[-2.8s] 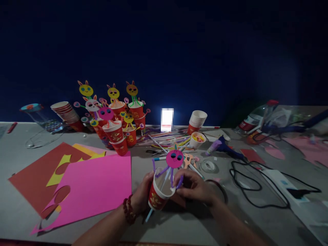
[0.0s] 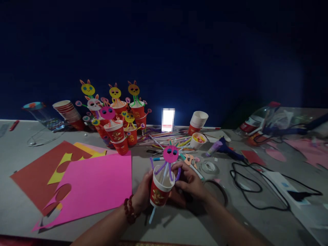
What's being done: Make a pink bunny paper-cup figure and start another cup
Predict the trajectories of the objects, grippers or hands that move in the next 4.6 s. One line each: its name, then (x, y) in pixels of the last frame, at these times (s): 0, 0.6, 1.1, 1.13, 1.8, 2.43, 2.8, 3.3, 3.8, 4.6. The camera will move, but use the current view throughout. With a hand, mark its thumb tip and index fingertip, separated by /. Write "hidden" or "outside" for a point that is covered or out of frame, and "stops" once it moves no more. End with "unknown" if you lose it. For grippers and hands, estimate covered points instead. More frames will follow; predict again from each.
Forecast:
pink bunny paper-cup figure: (162, 184) (162, 184) (163, 183) (164, 183) (166, 181) (172, 188) stops
left hand: (156, 169)/(161, 172) (156, 169)/(161, 173) (156, 168)/(162, 170) (157, 168)/(163, 169) (157, 169)/(158, 166) (158, 175)/(160, 174) stops
right hand: (175, 184)/(173, 172) (175, 183)/(172, 171) (176, 184)/(172, 171) (175, 183)/(172, 171) (176, 178)/(176, 168) (187, 181)/(186, 176) (186, 181)/(186, 176) (185, 182)/(184, 176) stops

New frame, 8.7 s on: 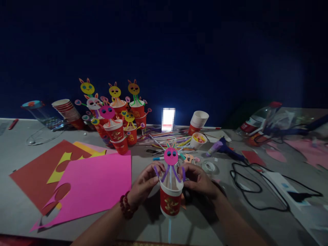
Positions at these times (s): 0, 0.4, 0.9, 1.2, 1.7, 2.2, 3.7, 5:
pink bunny paper-cup figure: (171, 189) (171, 189) (171, 189) (170, 188) (167, 182) (172, 191) (173, 187) (170, 172)
left hand: (159, 178)/(160, 176) (158, 177)/(160, 175) (158, 178)/(160, 176) (158, 176)/(161, 171) (156, 184)/(165, 163) (172, 212)/(172, 168) (173, 202)/(170, 175) (159, 185)/(159, 166)
right hand: (183, 184)/(183, 179) (183, 184)/(183, 179) (183, 185)/(183, 180) (183, 184)/(183, 179) (179, 183)/(179, 178) (181, 176)/(177, 167) unknown

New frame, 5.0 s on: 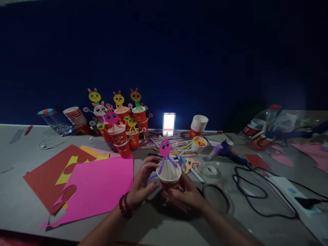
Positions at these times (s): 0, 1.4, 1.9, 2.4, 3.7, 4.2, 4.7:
pink bunny paper-cup figure: (169, 174) (168, 178) (167, 180) (169, 181) (171, 189) (167, 184) (165, 181)
left hand: (158, 185)/(159, 167) (156, 183)/(157, 179) (157, 189)/(155, 183) (157, 188)/(158, 186) (157, 181)/(158, 180) (157, 172)/(157, 172) (157, 169)/(158, 167)
right hand: (168, 190)/(165, 168) (170, 197)/(164, 172) (170, 201)/(163, 172) (185, 193)/(170, 165) (182, 184)/(181, 184) (177, 181)/(176, 181) (175, 176)/(176, 179)

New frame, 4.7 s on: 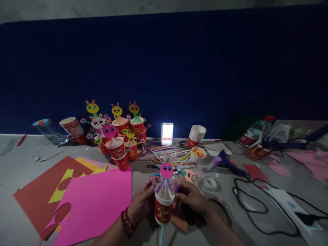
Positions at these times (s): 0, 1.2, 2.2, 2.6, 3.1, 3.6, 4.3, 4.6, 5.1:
pink bunny paper-cup figure: (165, 199) (165, 198) (163, 197) (164, 204) (168, 207) (167, 203) (165, 201) (166, 203) (160, 196)
left hand: (156, 186)/(157, 183) (156, 185)/(157, 183) (158, 202)/(160, 180) (157, 209)/(163, 187) (169, 226)/(168, 191) (170, 221)/(167, 189) (168, 217)/(164, 188) (171, 218)/(166, 189) (156, 203)/(156, 177)
right hand: (175, 194)/(176, 195) (174, 195)/(175, 196) (174, 198)/(172, 198) (178, 186)/(177, 180) (167, 188)/(173, 188) (168, 181)/(176, 190) (165, 180)/(175, 186) (168, 179)/(174, 189) (178, 184)/(171, 186)

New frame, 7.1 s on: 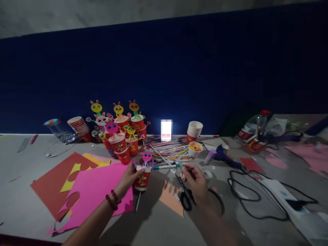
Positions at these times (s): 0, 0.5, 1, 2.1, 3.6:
pink bunny paper-cup figure: (143, 176) (143, 172) (136, 173) stops
small pink paper scrap: (214, 189) hidden hidden hidden (169, 195)
left hand: (145, 167)/(141, 162) (141, 169)/(134, 161) (138, 175)/(128, 159) (132, 182)/(131, 171) (167, 193)/(167, 199)
right hand: (183, 168)/(184, 165) (201, 179)/(202, 190) (196, 202)/(191, 196) (196, 168)/(195, 167) (170, 193)/(169, 189)

